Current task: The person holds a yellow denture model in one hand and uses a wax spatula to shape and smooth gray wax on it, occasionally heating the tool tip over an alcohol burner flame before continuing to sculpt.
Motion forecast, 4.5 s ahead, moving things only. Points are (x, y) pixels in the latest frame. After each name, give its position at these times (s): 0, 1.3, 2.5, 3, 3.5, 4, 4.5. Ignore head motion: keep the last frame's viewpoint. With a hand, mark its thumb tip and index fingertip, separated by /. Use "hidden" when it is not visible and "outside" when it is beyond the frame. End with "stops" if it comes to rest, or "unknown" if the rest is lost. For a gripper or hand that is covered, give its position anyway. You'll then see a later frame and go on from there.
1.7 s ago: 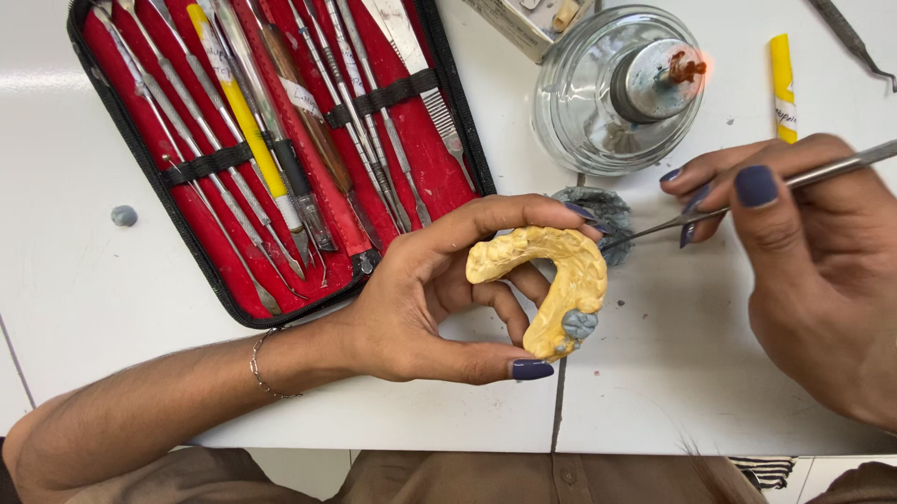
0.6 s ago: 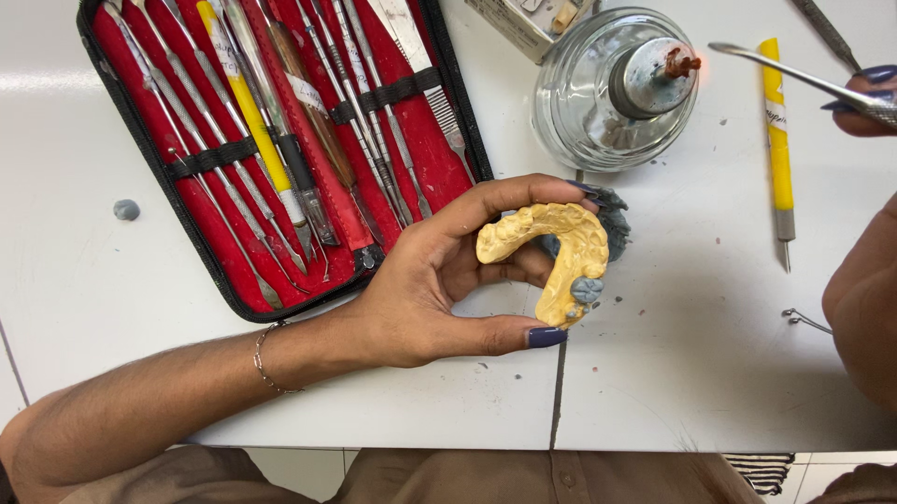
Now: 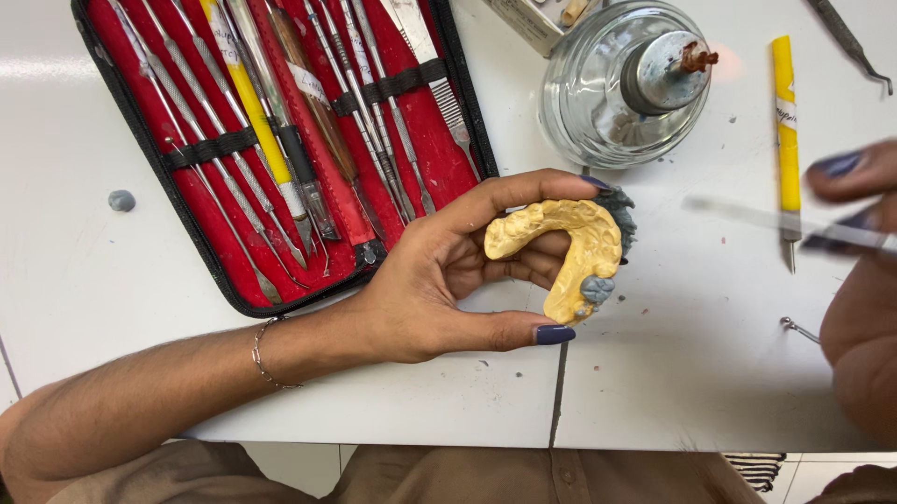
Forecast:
metal wax spatula: (820, 231) (757, 362) stops
left hand: (546, 336)/(559, 203) (559, 334)/(583, 199) stops
right hand: (883, 242)/(813, 238) (798, 340)/(717, 391) (770, 355)/(713, 413) (770, 356)/(709, 399) (750, 373)/(734, 426) (766, 362)/(721, 411) (748, 381)/(717, 412)

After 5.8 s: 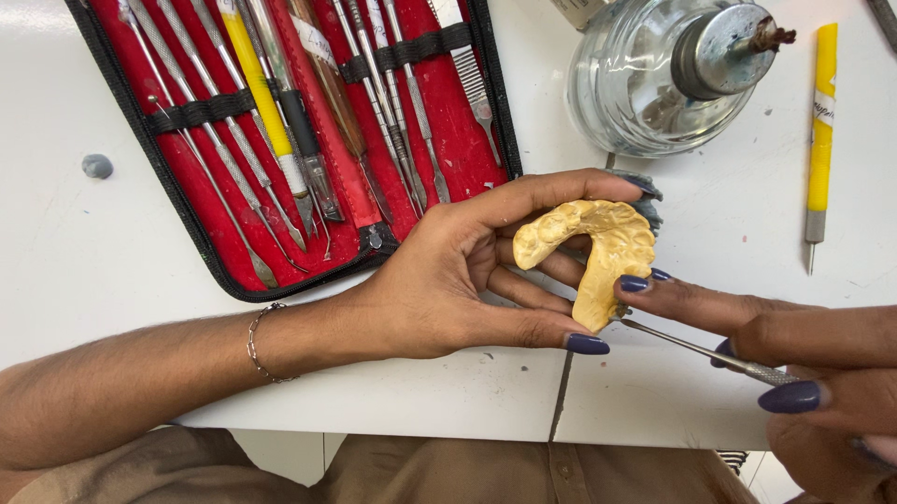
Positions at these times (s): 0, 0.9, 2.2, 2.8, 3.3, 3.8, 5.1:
yellow denture model: (608, 239) (610, 238) (584, 265) (570, 242) (564, 232) (576, 215) (557, 212)
metal wax spatula: (762, 372) (816, 323) outside (834, 259) (805, 242) (801, 241) (804, 255)
left hand: (573, 334)/(606, 191) (568, 331)/(608, 186) (551, 334)/(587, 219) (538, 311)/(569, 197) (529, 302)/(558, 186) (514, 250)/(545, 160) (521, 293)/(545, 156)
right hand: (769, 373)/(716, 409) (797, 358)/(764, 351) outside (815, 290)/(830, 249) (796, 267)/(803, 214) (787, 267)/(789, 216) (856, 286)/(804, 255)

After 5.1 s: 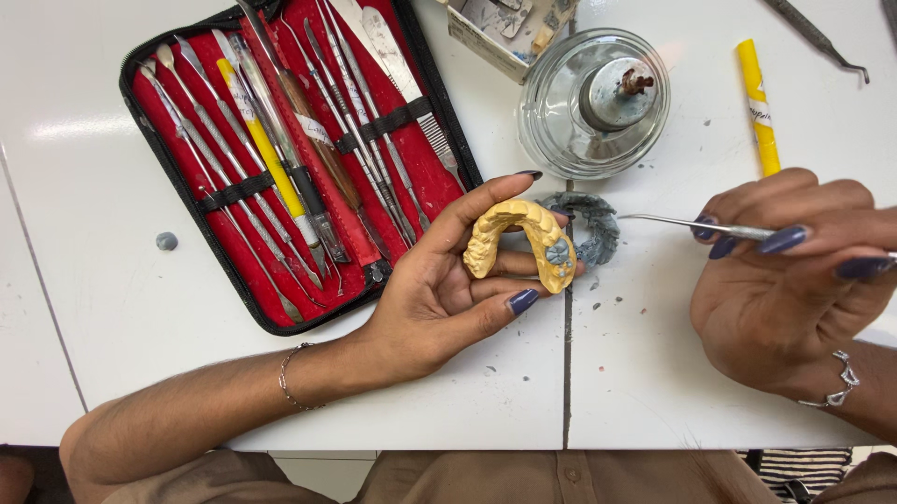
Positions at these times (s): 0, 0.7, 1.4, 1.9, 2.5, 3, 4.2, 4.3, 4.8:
metal wax spatula: (778, 238) (751, 183) (763, 170) (818, 136) (836, 107) (742, 182) (786, 156) (777, 155) (748, 145)
left hand: (514, 302)/(520, 178) (512, 301)/(521, 178) (518, 294)/(524, 176) (518, 297)/(528, 179) (527, 308)/(525, 176) (530, 308)/(533, 188) (529, 312)/(529, 197) stops
right hand: (830, 262)/(781, 238) (698, 193)/(680, 204) (733, 179)/(695, 208) (864, 165)/(793, 186) (867, 163)/(798, 177) (706, 181)/(682, 203) (827, 146)/(772, 175) (811, 140)/(757, 181) (727, 138)/(703, 159)

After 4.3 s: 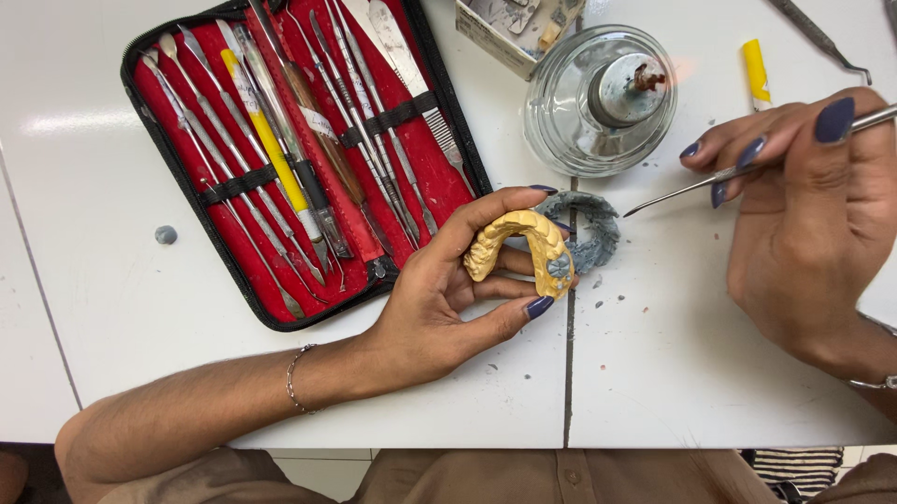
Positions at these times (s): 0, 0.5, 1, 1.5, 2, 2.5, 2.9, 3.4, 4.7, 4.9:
yellow denture model: (540, 234) (539, 235) (541, 231) (544, 236) (549, 238) (553, 237) (557, 237) stops
metal wax spatula: (778, 157) (749, 147) (765, 136) (825, 116) (812, 123) (742, 314) (740, 341) (740, 336) (734, 337) (733, 335)
left hand: (530, 310)/(532, 197) (530, 311)/(532, 198) (532, 307)/(533, 193) (537, 306)/(522, 203) (543, 310)/(535, 211) (548, 311)/(542, 204) (550, 315)/(548, 199) (553, 318)/(551, 192) stops
right hand: (812, 142)/(758, 183) (729, 140)/(704, 160) (737, 134)/(711, 153) outside/(824, 148) (837, 172)/(798, 139) (739, 306)/(706, 291) (721, 323)/(689, 314) (729, 334)/(693, 310) (720, 330)/(689, 309) (714, 331)/(685, 311)

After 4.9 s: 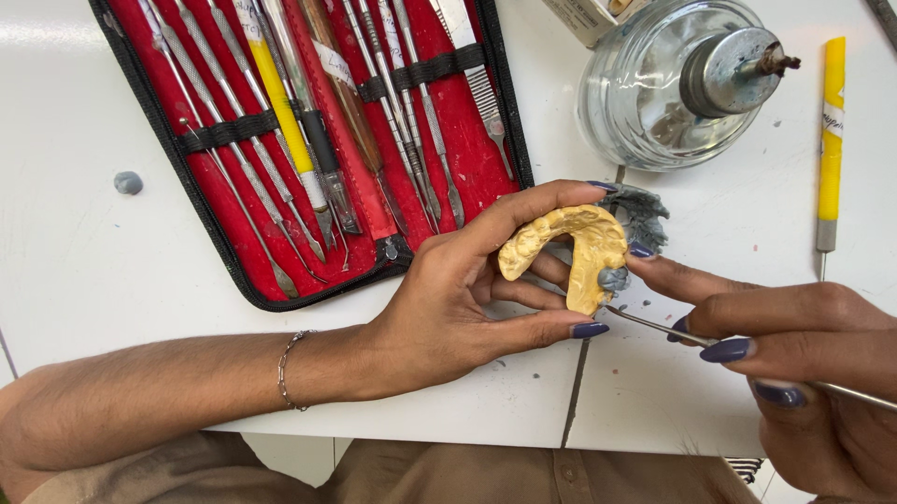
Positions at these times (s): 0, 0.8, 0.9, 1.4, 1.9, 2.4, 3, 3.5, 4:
metal wax spatula: (764, 364) (824, 274) (841, 210) (864, 93) (874, 79) (807, 176) (811, 169) (876, 60) (776, 344)
left hand: (573, 323)/(590, 189) (570, 336)/(584, 192) (567, 340)/(585, 192) (563, 348)/(592, 199) (563, 347)/(585, 206) (561, 358)/(573, 211) (564, 357)/(576, 212) (569, 347)/(583, 201) (570, 344)/(596, 193)
right hand: (737, 354)/(721, 335) (867, 270)/(796, 252) (889, 243)/(823, 231) outside/(887, 169) outside/(893, 173) (798, 162)/(782, 173) (825, 156)/(793, 178) outside/(869, 191) (849, 370)/(787, 345)

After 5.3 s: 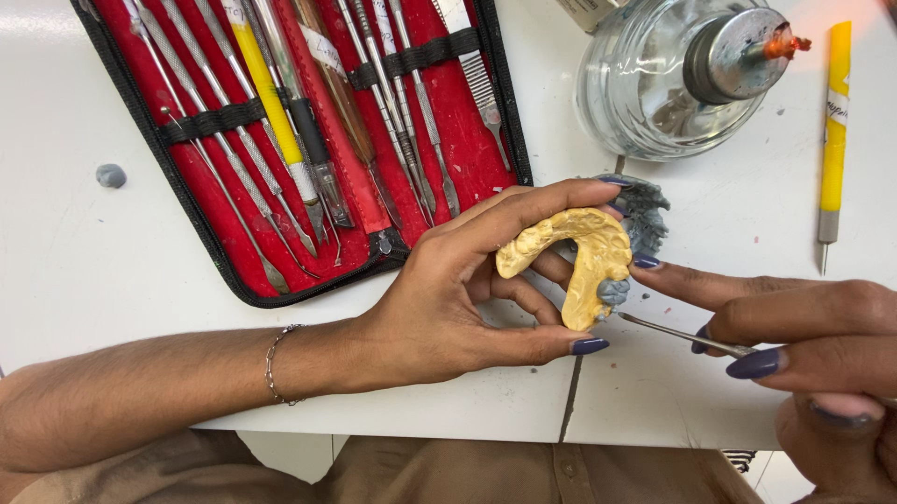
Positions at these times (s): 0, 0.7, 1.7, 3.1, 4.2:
metal wax spatula: (750, 354) (744, 351) (743, 354) (846, 150) (852, 62)
left hand: (573, 344)/(592, 198) (574, 342)/(592, 196) (572, 343)/(591, 200) (564, 343)/(576, 186) (540, 324)/(574, 196)
right hand: (798, 352)/(752, 344) (797, 356)/(749, 342) (801, 365)/(745, 345) outside/(895, 208) outside/(883, 183)

